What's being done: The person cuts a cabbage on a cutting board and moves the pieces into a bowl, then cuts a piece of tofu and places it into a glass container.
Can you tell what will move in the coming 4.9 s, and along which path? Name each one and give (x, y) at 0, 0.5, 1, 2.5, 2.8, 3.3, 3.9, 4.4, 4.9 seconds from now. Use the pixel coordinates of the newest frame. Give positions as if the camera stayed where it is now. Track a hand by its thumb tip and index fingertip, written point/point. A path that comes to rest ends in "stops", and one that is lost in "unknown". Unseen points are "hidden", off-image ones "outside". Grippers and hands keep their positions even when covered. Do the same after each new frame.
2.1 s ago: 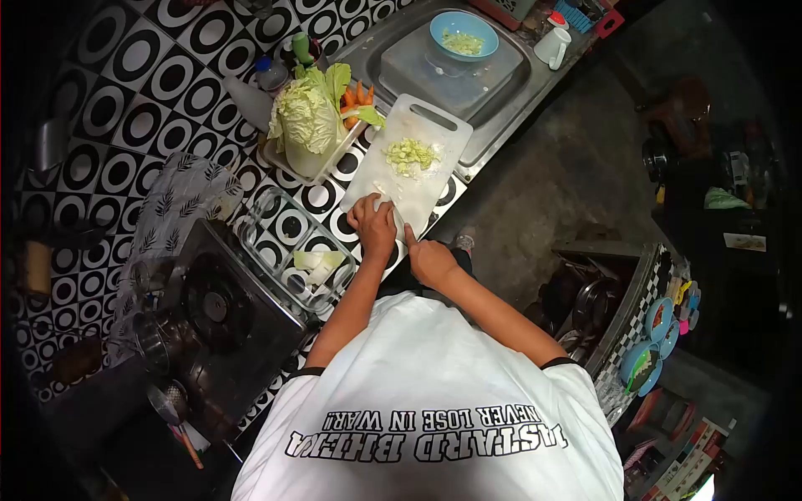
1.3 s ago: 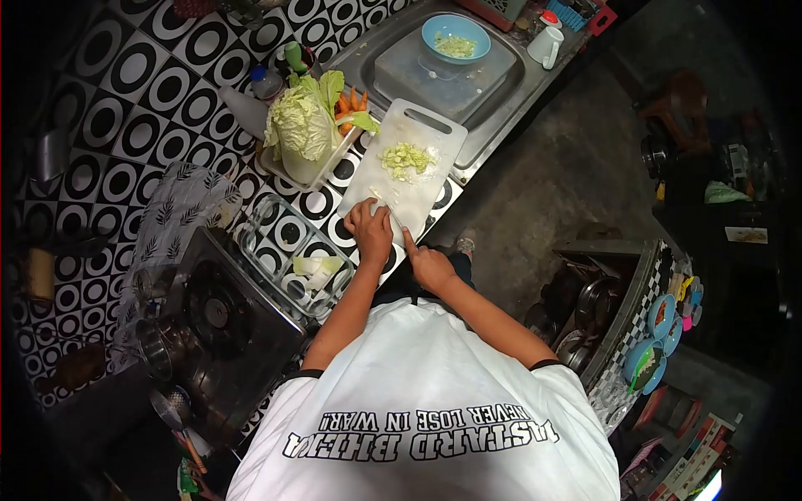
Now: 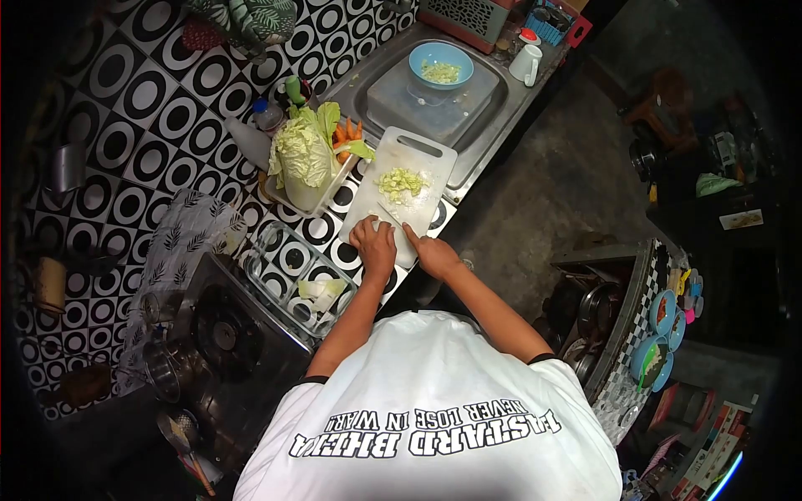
small knife with purple handle: (397, 220) (404, 232) (404, 240) (400, 238) (399, 239) (399, 240) (394, 224) (397, 222) (402, 243)
left hand: (392, 230)/(388, 226) (392, 232)/(386, 227) (390, 235)/(389, 231) (389, 235)/(389, 230) (389, 235)/(389, 229) (390, 235)/(389, 230) (390, 235)/(389, 229) (388, 232)/(384, 229) (377, 238)/(375, 227)
right hand: (426, 255)/(405, 222) (425, 260)/(412, 232) (423, 266)/(410, 239) (418, 274)/(409, 243) (419, 274)/(410, 244) (419, 275)/(408, 242) (416, 257)/(406, 225) (419, 252)/(406, 225) (427, 266)/(415, 243)

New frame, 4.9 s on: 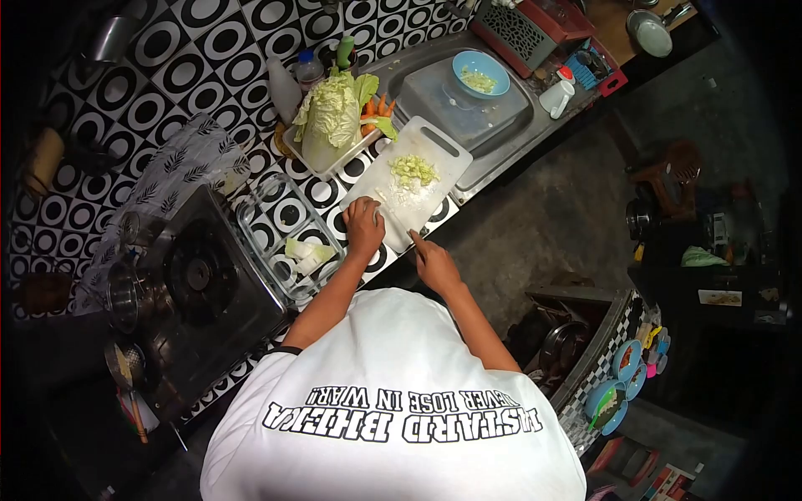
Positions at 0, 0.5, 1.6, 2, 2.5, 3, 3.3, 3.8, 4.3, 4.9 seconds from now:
small knife with purple handle: (402, 225) (417, 213) (452, 183) (439, 186) (410, 169) (428, 158) (421, 162) (415, 169) (403, 191) (402, 202)
white cabbage stem piece: (378, 210) (376, 195) (407, 186) (391, 185) (372, 184) (394, 171) (387, 179) (373, 205) (382, 224) (392, 224)
left hand: (378, 215)/(379, 204) (371, 204)/(373, 187) (411, 188)/(407, 181) (399, 183)/(393, 178) (377, 186)/(372, 184) (400, 172)/(395, 171) (390, 178)/(387, 177) (375, 206)/(372, 203) (386, 227)/(380, 225) (398, 226)/(392, 226)
right hand: (420, 255)/(414, 229) (435, 237)/(427, 214) (466, 207)/(462, 190) (450, 205)/(450, 202) (424, 182)/(432, 184) (445, 168)/(453, 169) (439, 168)/(447, 168) (427, 169)/(427, 168) (425, 182)/(418, 182) (426, 192)/(408, 193)

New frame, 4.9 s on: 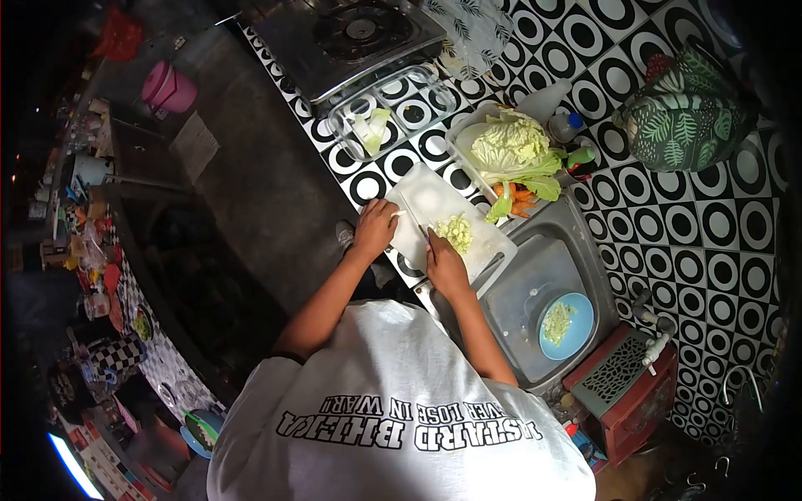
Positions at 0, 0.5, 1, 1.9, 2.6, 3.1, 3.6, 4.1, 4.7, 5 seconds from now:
small knife with purple handle: (419, 224) (406, 229) (406, 232) (403, 228) (403, 230) (402, 231) (405, 234) (404, 231) (410, 226) (423, 231)
right hand: (428, 249)/(430, 231) (422, 261)/(417, 234) (422, 270)/(415, 238) (418, 260)/(413, 232) (413, 261)/(411, 237) (415, 264)/(412, 239) (417, 275)/(415, 242) (416, 268)/(412, 235) (420, 270)/(418, 231) (427, 277)/(431, 237)

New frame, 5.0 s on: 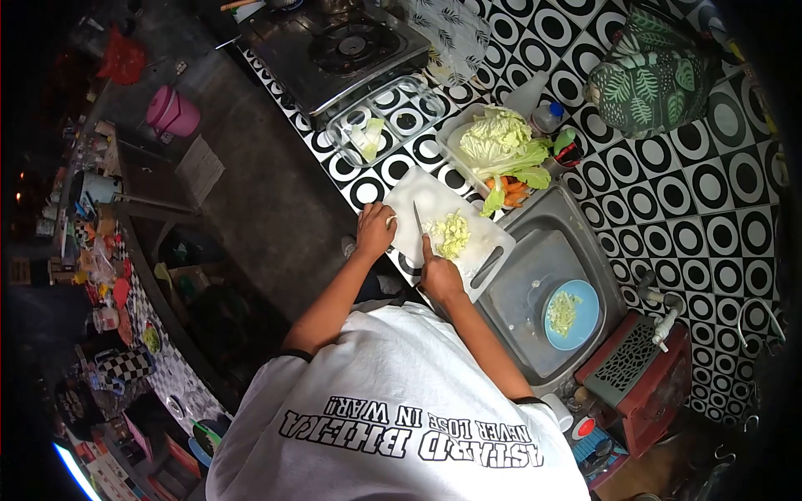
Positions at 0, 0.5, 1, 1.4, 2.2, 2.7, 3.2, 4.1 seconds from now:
small knife with purple handle: (421, 229) (425, 227) (421, 227) (413, 212) (411, 222) stops
white cabbage stem piece: (391, 220) (402, 212) (409, 204) (406, 200) (396, 208) hidden hidden hidden
left hand: (394, 222)/(393, 217) (402, 215)/(403, 208) (404, 207)/(409, 201) (401, 204)/(405, 199) (393, 213)/(395, 207) stops
right hand: (428, 274)/(429, 235) (427, 270)/(434, 233) (406, 268)/(423, 239) (395, 250)/(416, 222) (415, 255)/(420, 227) (412, 260)/(416, 233) (417, 263)/(415, 232) (425, 251)/(420, 225)

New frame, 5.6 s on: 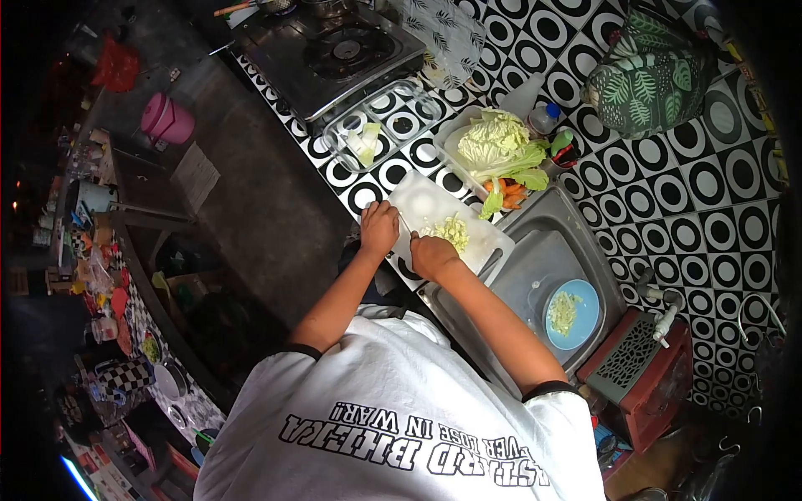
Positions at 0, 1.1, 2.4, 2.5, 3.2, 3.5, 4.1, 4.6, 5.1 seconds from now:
small knife with purple handle: (409, 229) (409, 232) (415, 218) (415, 219) (418, 218) (413, 211) (414, 213) (405, 220) (402, 230)
white cabbage stem piece: hidden (391, 220) (399, 218) (400, 217) (414, 197) hidden hidden hidden hidden
left hand: (396, 218)/(395, 217) (392, 223)/(392, 218) (398, 221)/(400, 215) (399, 221)/(401, 216) (411, 201)/(414, 198) (413, 197)/(415, 194) (416, 195)/(418, 192) (413, 208)/(417, 205) (411, 220)/(413, 218)
right hand: (417, 250)/(421, 249) (422, 261)/(419, 238) (417, 254)/(424, 227) (417, 255)/(424, 229) (412, 250)/(425, 226) (403, 243)/(419, 222) (398, 245)/(418, 225) (375, 235)/(403, 230) (371, 242)/(397, 241)

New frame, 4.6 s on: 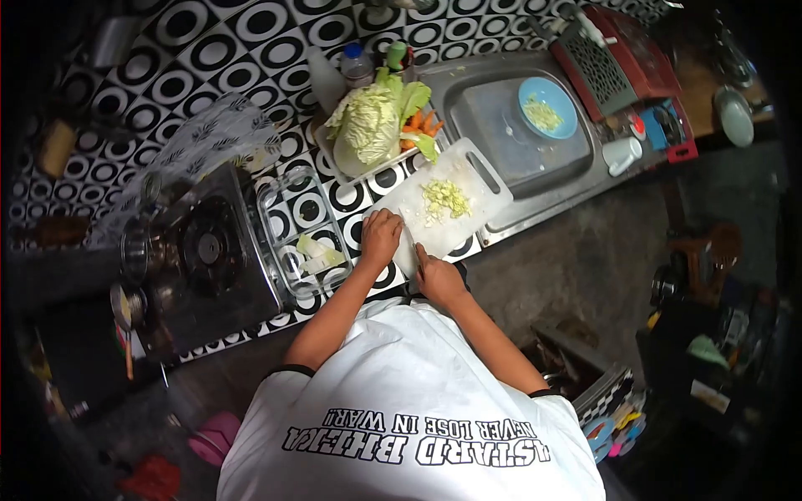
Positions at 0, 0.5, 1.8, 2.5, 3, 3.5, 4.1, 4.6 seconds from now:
small knife with purple handle: (412, 239) (421, 246) (424, 236) (412, 239) (409, 234) (413, 241) (411, 238) (404, 221)
right hand: (420, 274)/(421, 244) (425, 280)/(430, 253) (432, 270)/(435, 244) (425, 274)/(421, 244) (425, 268)/(419, 237) (428, 276)/(424, 244) (427, 270)/(421, 240) (417, 253)/(414, 224)

